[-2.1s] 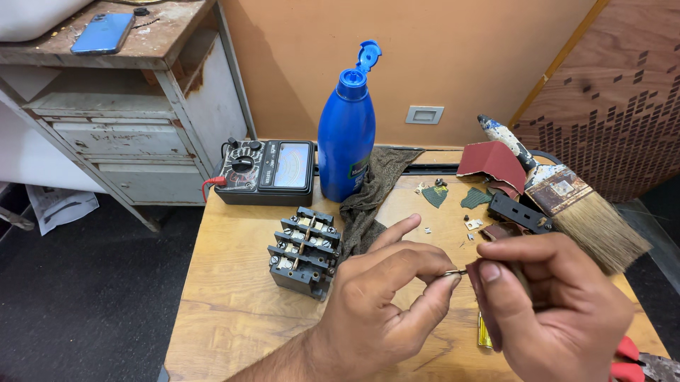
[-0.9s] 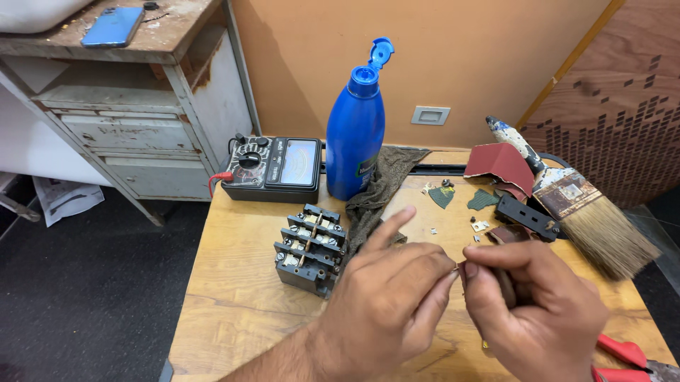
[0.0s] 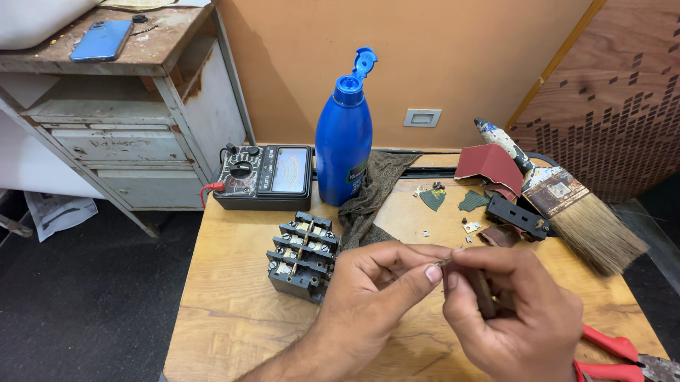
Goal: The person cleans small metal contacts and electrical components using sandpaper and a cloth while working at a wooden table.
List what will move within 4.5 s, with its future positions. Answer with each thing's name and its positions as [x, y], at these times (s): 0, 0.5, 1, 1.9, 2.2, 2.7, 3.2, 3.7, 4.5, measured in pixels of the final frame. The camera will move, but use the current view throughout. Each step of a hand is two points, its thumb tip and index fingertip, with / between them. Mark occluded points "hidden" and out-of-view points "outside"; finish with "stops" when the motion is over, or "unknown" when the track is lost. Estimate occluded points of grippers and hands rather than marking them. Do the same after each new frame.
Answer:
small metal contact: [442, 263] [436, 268] [432, 261] [432, 270] [427, 258] [429, 263] [437, 274] [434, 276] [428, 277]
small folded reddish-brown sandpaper piece: [475, 289] [459, 284] [467, 294] [462, 283] [455, 289] [456, 292] [468, 284] [469, 287] [453, 300]
left hand: [432, 276]/[443, 270] [430, 272]/[435, 274] [425, 272]/[434, 273] [423, 275]/[429, 278] [419, 271]/[422, 279] [424, 275]/[426, 286] [431, 282]/[443, 277] [430, 282]/[440, 280] [425, 282]/[437, 279]
right hand: [455, 272]/[470, 254] [453, 259]/[467, 249] [443, 269]/[454, 264] [444, 260]/[463, 259] [438, 262]/[452, 262] [445, 268]/[456, 262] [453, 262]/[467, 256] [450, 264]/[464, 257] [447, 278]/[455, 270]

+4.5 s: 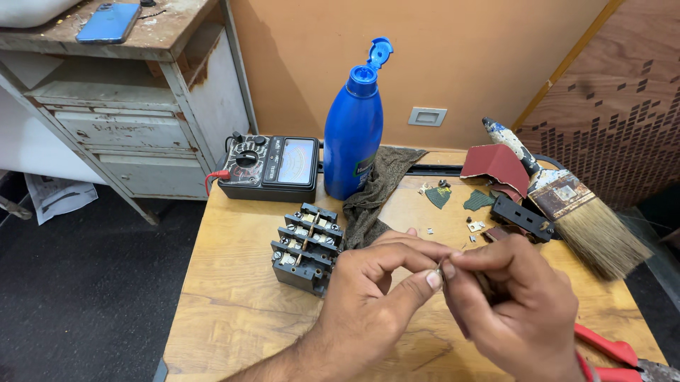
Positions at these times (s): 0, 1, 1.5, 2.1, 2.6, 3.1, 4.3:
small metal contact: [439, 272] [440, 266] [439, 269] [435, 248] [447, 247] [446, 255] [440, 258]
left hand: [436, 277]/[448, 274] [431, 279]/[444, 261] [434, 279]/[446, 270] [421, 263]/[432, 267] [431, 269]/[438, 263] [440, 268]/[443, 258] [436, 272]/[441, 274]
right hand: [456, 274]/[465, 266] [453, 257]/[480, 271] [455, 259]/[479, 264] [451, 275]/[462, 266] [470, 263]/[463, 240] [462, 269]/[456, 252] [456, 261]/[453, 245]

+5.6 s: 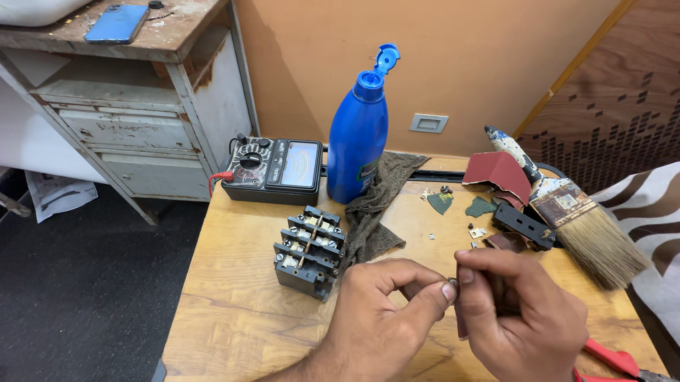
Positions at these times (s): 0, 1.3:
small folded reddish-brown sandpaper piece: [464, 299] [488, 266]
right hand: [470, 266]/[470, 256] [474, 262]/[492, 213]

